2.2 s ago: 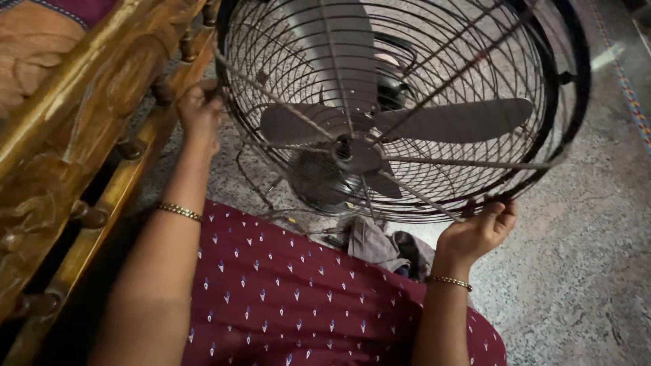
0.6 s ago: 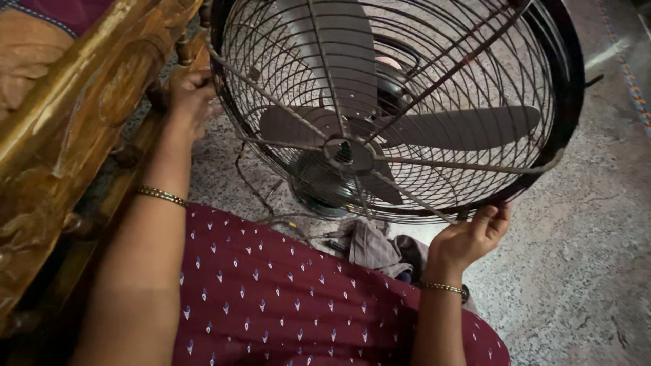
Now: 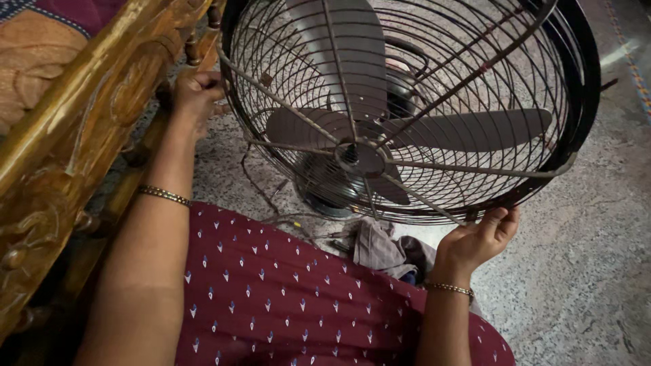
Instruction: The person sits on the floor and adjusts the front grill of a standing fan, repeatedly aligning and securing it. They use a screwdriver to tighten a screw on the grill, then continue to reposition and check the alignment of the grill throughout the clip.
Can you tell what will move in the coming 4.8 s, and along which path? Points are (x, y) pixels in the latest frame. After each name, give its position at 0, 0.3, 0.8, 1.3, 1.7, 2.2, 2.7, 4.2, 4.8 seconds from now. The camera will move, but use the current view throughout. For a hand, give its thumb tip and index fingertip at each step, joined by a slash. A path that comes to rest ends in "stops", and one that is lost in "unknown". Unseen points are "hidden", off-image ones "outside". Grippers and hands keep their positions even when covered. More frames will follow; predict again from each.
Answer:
black metal fan with wire grill: (394, 112) (397, 114) (399, 115) (399, 114) (375, 108) (369, 107) (355, 111) (367, 112) (369, 111)
left hand: (225, 88)/(229, 83) (225, 95)/(227, 86) (225, 99)/(227, 92) (224, 105)/(221, 95) (215, 102)/(211, 94) (216, 95)/(209, 87) (219, 88)/(210, 75) (220, 109)/(217, 101) (220, 112)/(214, 102)
right hand: (507, 211)/(509, 204) (505, 208)/(506, 201) (508, 205)/(508, 198) (506, 210)/(509, 203) (497, 208)/(490, 201) (495, 206)/(506, 195) (508, 205)/(498, 211) (511, 190)/(508, 187) (510, 185)/(512, 180)

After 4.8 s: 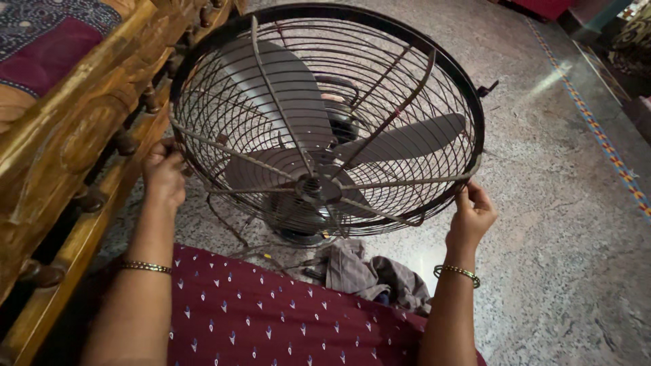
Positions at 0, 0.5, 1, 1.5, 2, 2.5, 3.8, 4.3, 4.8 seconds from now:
black metal fan with wire grill: (323, 132) (321, 131) (318, 129) (314, 131) (306, 131) (302, 132) (303, 125) (316, 119) (315, 124)
left hand: (184, 151)/(177, 141) (181, 149)/(174, 141) (179, 146)/(172, 136) (178, 145)/(171, 138) (173, 140)/(163, 136) (171, 142)/(164, 139) (406, 230)/(406, 192) (392, 219)/(401, 201) (391, 220)/(399, 199)
right hand: (461, 183)/(462, 178) (464, 181)/(458, 181) (464, 179)/(457, 180) (462, 184)/(462, 182) (457, 184)/(460, 182) (457, 176)/(460, 176) (459, 176)/(462, 175) (464, 186)/(460, 183) (445, 194)/(445, 192)

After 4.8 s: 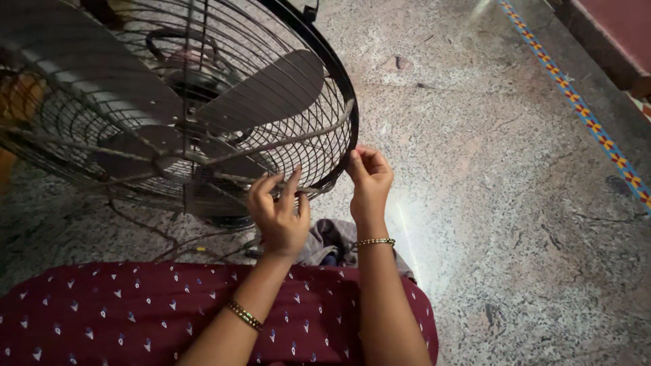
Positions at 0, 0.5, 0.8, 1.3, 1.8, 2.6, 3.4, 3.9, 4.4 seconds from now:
black metal fan with wire grill: (178, 107) (176, 105) (173, 104) (165, 102) (168, 99) (169, 102) (159, 102) (146, 104) (114, 87)
left hand: (302, 193)/(298, 170) (298, 194)/(294, 172) (290, 198)/(286, 176) (276, 201)/(266, 179) (279, 204)/(271, 180) (289, 205)/(281, 184) (298, 191)/(242, 163) (329, 121)/(308, 47) (270, 61)/(260, 27)
right hand: (356, 152)/(357, 150) (355, 149)/(354, 147) (347, 158)/(349, 148) (333, 166)/(336, 160) (340, 165)/(342, 163) (351, 163)/(351, 157) (353, 161)/(357, 151) (353, 138)/(354, 120) (300, 80)/(310, 52)

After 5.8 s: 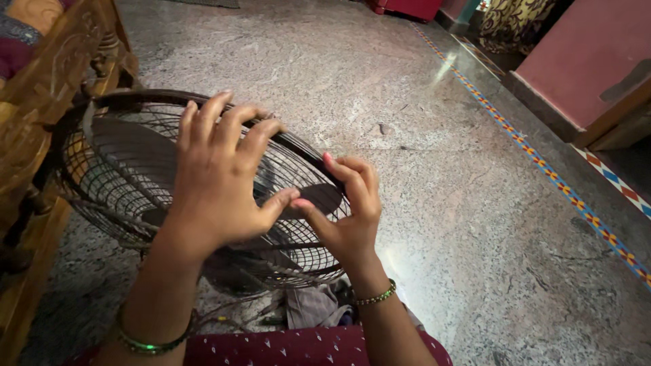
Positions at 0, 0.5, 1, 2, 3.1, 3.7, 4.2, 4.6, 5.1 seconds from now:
black metal fan with wire grill: (214, 193) (213, 188) (208, 201) (234, 210) (225, 214) (227, 216) (216, 221) (215, 202) (218, 208)
left hand: (293, 190)/(271, 126) (295, 185)/(277, 129) (299, 187)/(280, 130) (198, 172)/(131, 133) (128, 200)/(63, 178) (116, 197)/(49, 166) (149, 254)/(95, 226) (198, 283)/(177, 244) (211, 275)/(199, 247)
right hand: (292, 201)/(326, 159) (297, 201)/(323, 166) (303, 195)/(326, 163) (352, 139)/(358, 141) (351, 137)/(353, 119) (248, 144)/(251, 112) (255, 143)/(254, 115) (192, 240)/(206, 198) (202, 257)/(238, 220)

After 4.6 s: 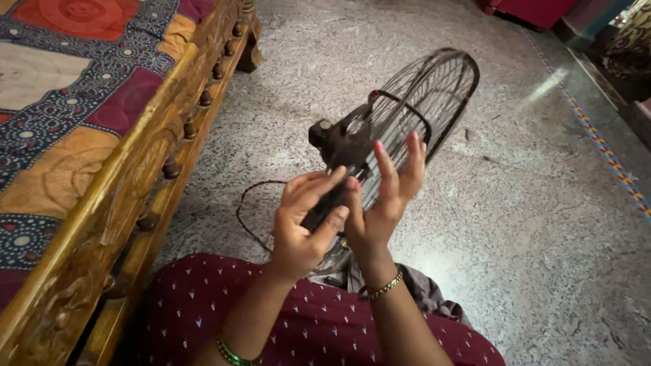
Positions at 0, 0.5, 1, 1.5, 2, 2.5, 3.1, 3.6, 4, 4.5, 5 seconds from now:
black metal fan with wire grill: (381, 147) (380, 153) (388, 154) (395, 150) (396, 145) (399, 146) (396, 148) (394, 145) (381, 145) stops
left hand: (346, 210)/(341, 173) (354, 207)/(357, 181) (353, 204)/(348, 170) (364, 184)/(364, 168) (361, 190)/(364, 174) (349, 188)/(361, 176) (367, 198)/(362, 179) (365, 196)/(356, 174) (352, 216)/(340, 179) (354, 220)/(340, 186) (353, 221)/(340, 189)
right hand: (351, 174)/(375, 142) (359, 189)/(393, 168) (363, 184)/(400, 156) (377, 183)/(437, 147) (375, 184)/(436, 146) (376, 188)/(438, 144) (370, 176)/(432, 137) (375, 183)/(432, 144) (403, 211)/(419, 183) (347, 263)/(348, 262) (329, 265)/(328, 271)

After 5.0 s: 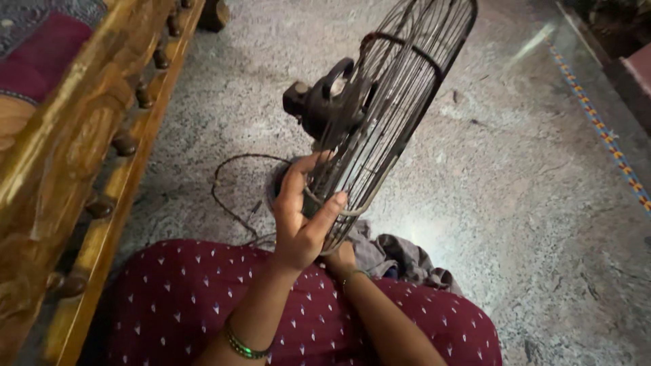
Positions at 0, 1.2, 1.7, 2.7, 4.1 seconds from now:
black metal fan with wire grill: (371, 107) (367, 122) (365, 113) stops
screwdriver: hidden (483, 146) (444, 150) (463, 104) (411, 142)
right hand: (315, 242)/(315, 249) (505, 178)/(447, 194) (548, 165)/(441, 179) (549, 82)/(451, 148) (456, 132)/(400, 176)

